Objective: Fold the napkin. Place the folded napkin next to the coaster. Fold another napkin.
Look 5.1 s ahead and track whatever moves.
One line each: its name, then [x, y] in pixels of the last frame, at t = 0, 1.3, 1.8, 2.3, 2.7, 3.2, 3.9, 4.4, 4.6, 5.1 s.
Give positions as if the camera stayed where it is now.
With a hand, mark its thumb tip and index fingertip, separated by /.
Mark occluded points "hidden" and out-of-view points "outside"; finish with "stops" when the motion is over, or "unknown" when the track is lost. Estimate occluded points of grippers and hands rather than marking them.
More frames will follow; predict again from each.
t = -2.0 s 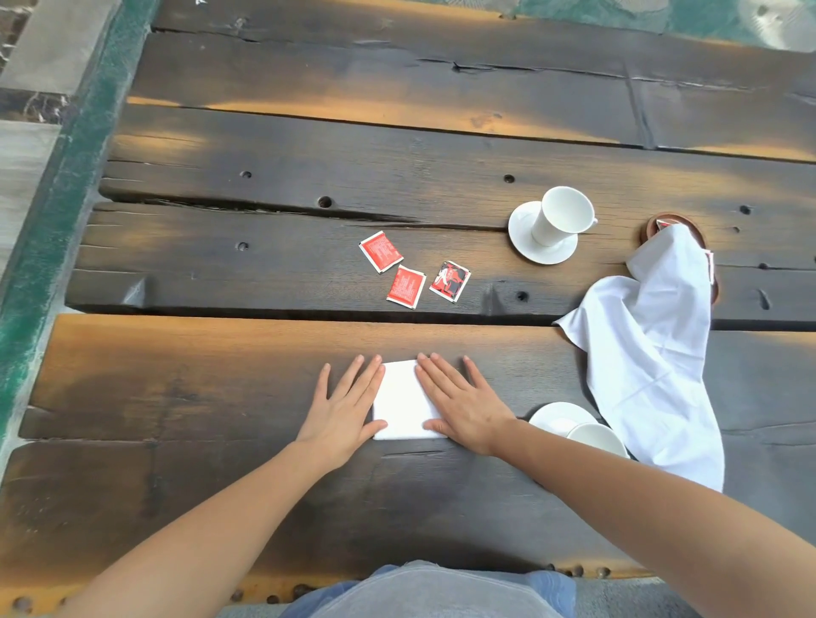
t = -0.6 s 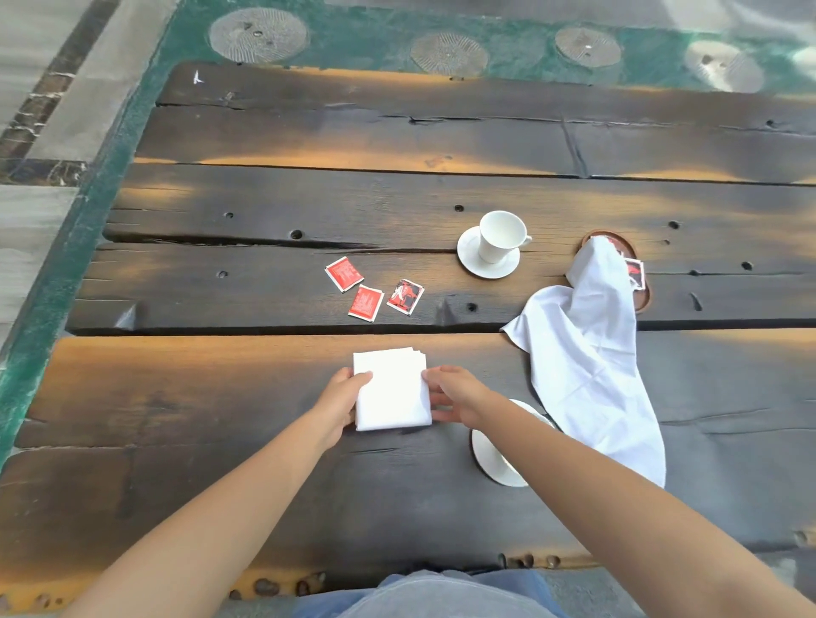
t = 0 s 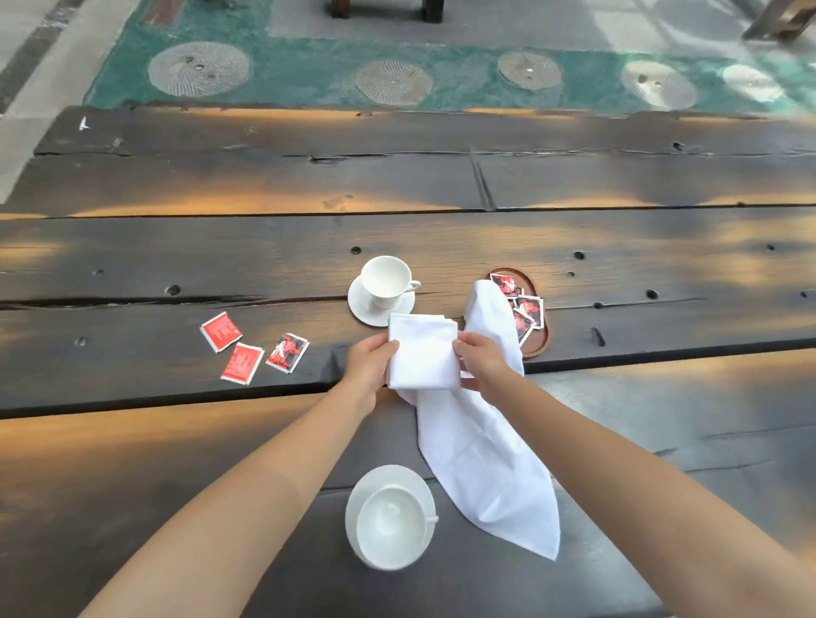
white cloth napkin: [423, 352] [449, 302] stops
white cloth napkin: [478, 446] [478, 446] [478, 446] [476, 402] [488, 406] [562, 392] outside hidden outside outside
left hand: [396, 347]/[399, 336] [433, 306]/[436, 300] [425, 311]/[421, 314] [428, 316]/[427, 316] [456, 354]/[444, 345] [480, 356]/[468, 317] [260, 294]/[257, 314] outside outside outside
right hand: [455, 344]/[445, 339] [457, 345]/[466, 318] [448, 332]/[458, 315] [483, 318]/[500, 287] [513, 316]/[522, 320] [618, 303]/[601, 305] [343, 304]/[372, 302] [110, 263]/[114, 275] [87, 256]/[77, 261] [212, 140]/[219, 172]

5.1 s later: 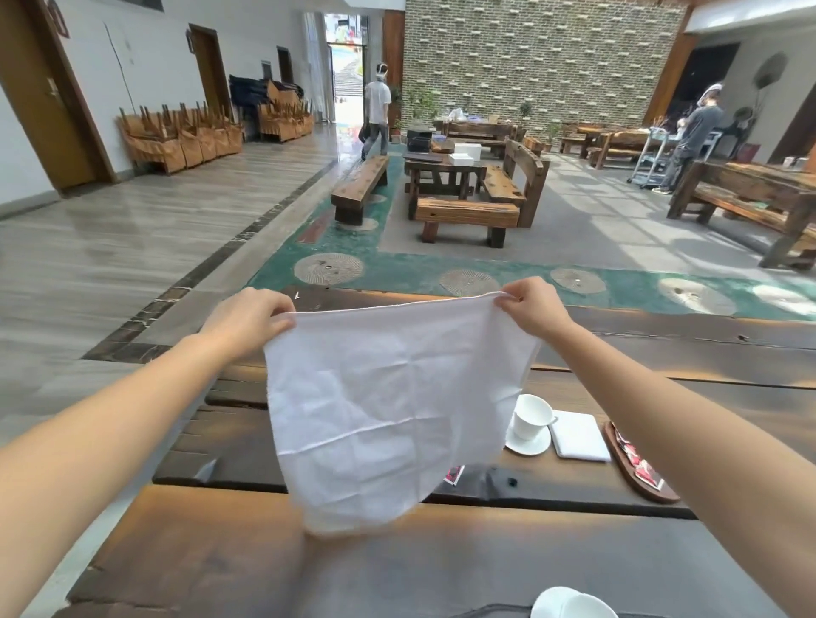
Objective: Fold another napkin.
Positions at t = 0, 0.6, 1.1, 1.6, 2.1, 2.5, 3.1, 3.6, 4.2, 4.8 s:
white cloth napkin: [389, 405] [400, 375] [378, 592] [379, 595] [369, 587] [369, 588] [368, 590] [369, 594] [365, 550] [365, 551]
left hand: [293, 318]/[291, 323] [275, 357]/[274, 357] outside [239, 567]/[240, 562] [249, 549]/[246, 556] [249, 547]/[244, 554] outside/[362, 564] outside/[299, 590] outside/[366, 581] outside/[351, 562]
right hand: [502, 301]/[514, 315] [515, 367]/[514, 370] [527, 603]/[521, 598] [490, 530]/[492, 531] [468, 506]/[472, 507] [469, 505]/[466, 508] outside/[376, 564] outside/[432, 543] outside/[429, 563] outside

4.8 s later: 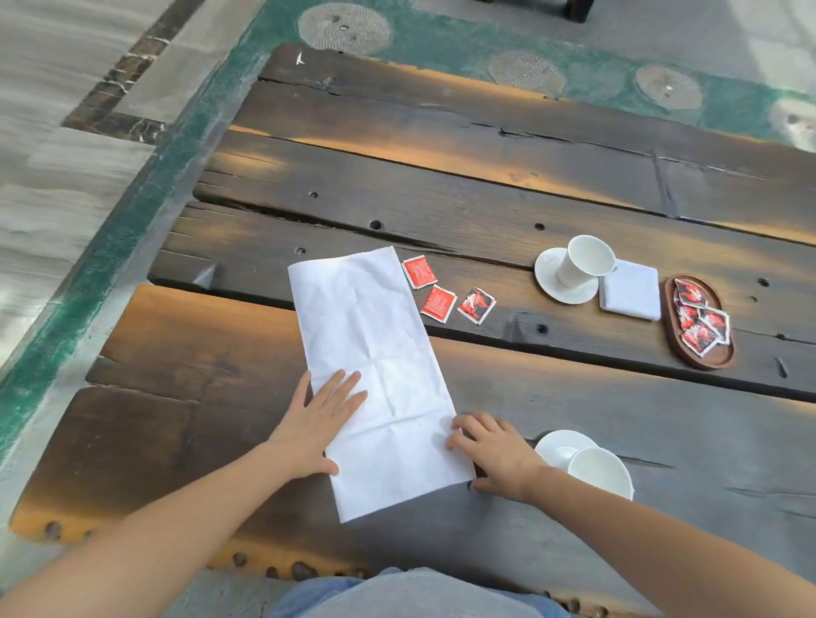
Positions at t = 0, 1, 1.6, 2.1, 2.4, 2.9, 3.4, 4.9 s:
white cloth napkin: [379, 380] [385, 402] [348, 189] [359, 301] [375, 442] [378, 424] [375, 403] [372, 404]
left hand: [344, 458]/[364, 387] [346, 502]/[348, 491] [212, 31]/[207, 48] [261, 306]/[254, 319] [310, 498]/[299, 511] [311, 395]/[315, 407] [303, 343]/[306, 359] [338, 473]/[332, 389]
right hand: [471, 484]/[450, 441] [465, 467]/[457, 455] [482, 26]/[487, 66] [466, 266]/[475, 279] [459, 448]/[461, 454] [445, 385]/[451, 394] [430, 336]/[430, 346] [427, 457]/[406, 380]

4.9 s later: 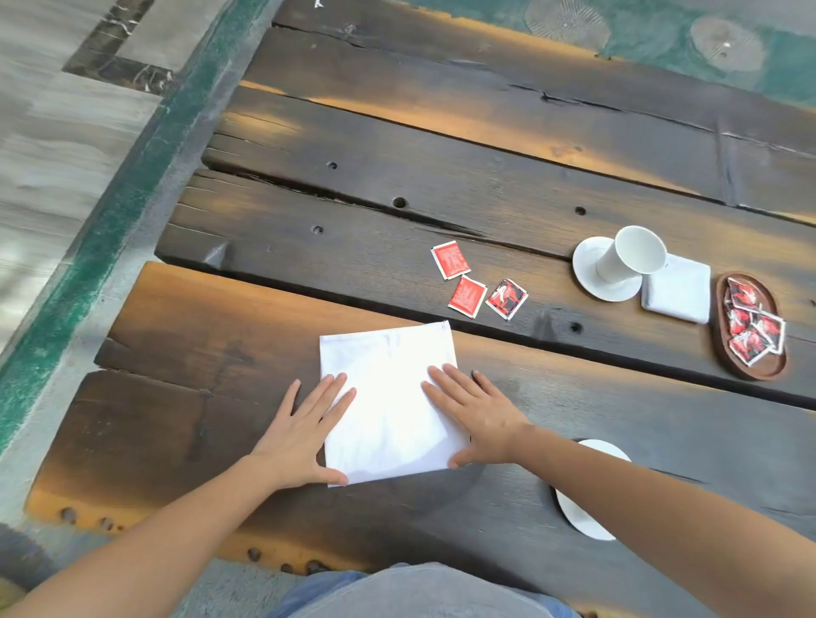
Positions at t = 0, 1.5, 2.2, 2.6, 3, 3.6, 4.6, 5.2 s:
left hand: [353, 473]/[349, 385] [323, 439]/[342, 436] [325, 399]/[334, 411] [326, 387]/[324, 401] [330, 378]/[325, 386] [385, 426]/[389, 374] [437, 394]/[439, 355] [428, 386]/[433, 365]
right hand: [447, 460]/[427, 378] [457, 451]/[453, 412] [457, 389]/[468, 399] [459, 378]/[466, 390] [461, 380]/[468, 390] [407, 431]/[398, 383] [460, 429]/[478, 424] [460, 422]/[472, 418]

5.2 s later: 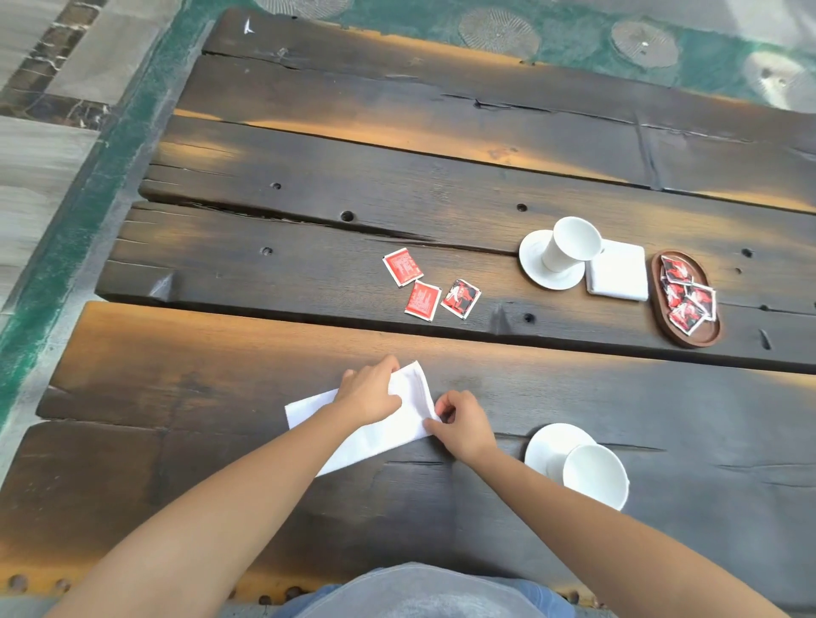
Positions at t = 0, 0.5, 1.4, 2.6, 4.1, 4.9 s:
white cloth napkin: [366, 419] [372, 351] [383, 472] [377, 436] [371, 448] [376, 448]
left hand: [392, 392]/[395, 371] [371, 316]/[383, 307] [351, 570]/[374, 504] [356, 460]/[356, 445] [344, 456]/[324, 445] [366, 472]/[351, 419]
right hand: [427, 423]/[437, 418] [419, 329]/[416, 324] [439, 544]/[404, 511] [406, 441]/[433, 464] [402, 439]/[426, 452] [399, 470]/[384, 421]

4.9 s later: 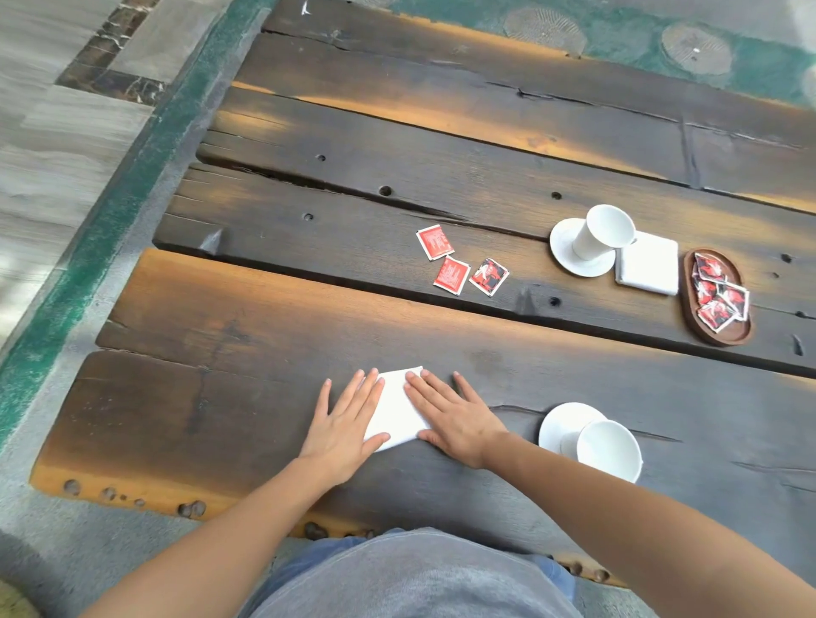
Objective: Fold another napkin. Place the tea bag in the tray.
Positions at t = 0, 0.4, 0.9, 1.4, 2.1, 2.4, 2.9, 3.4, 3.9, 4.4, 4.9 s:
white cloth napkin: [396, 408] [398, 409] [393, 407] [455, 416] [485, 421] [492, 427] [498, 429] stops
red and black tea bag: [488, 275] [488, 275] [488, 275] [488, 275] [488, 275] [488, 275] [488, 275] [488, 275] [487, 273] [467, 279] [415, 298]
left hand: [387, 427]/[376, 376] [386, 429]/[377, 375] [374, 423]/[359, 387] [441, 421]/[427, 385] [472, 424]/[457, 391] [480, 429]/[465, 394] [482, 415]/[475, 395] [441, 384]/[444, 380] [448, 281]/[445, 275] [458, 280]/[454, 269] [418, 293]/[421, 289]
right hand: [418, 428]/[407, 381] [422, 434]/[413, 384] [421, 441]/[406, 406] [476, 469]/[466, 429] [503, 478]/[487, 441] [506, 474]/[488, 439] [500, 464]/[490, 435] [492, 407]/[484, 408] [479, 277]/[499, 267] [475, 277]/[473, 267] [455, 264]/[464, 254]

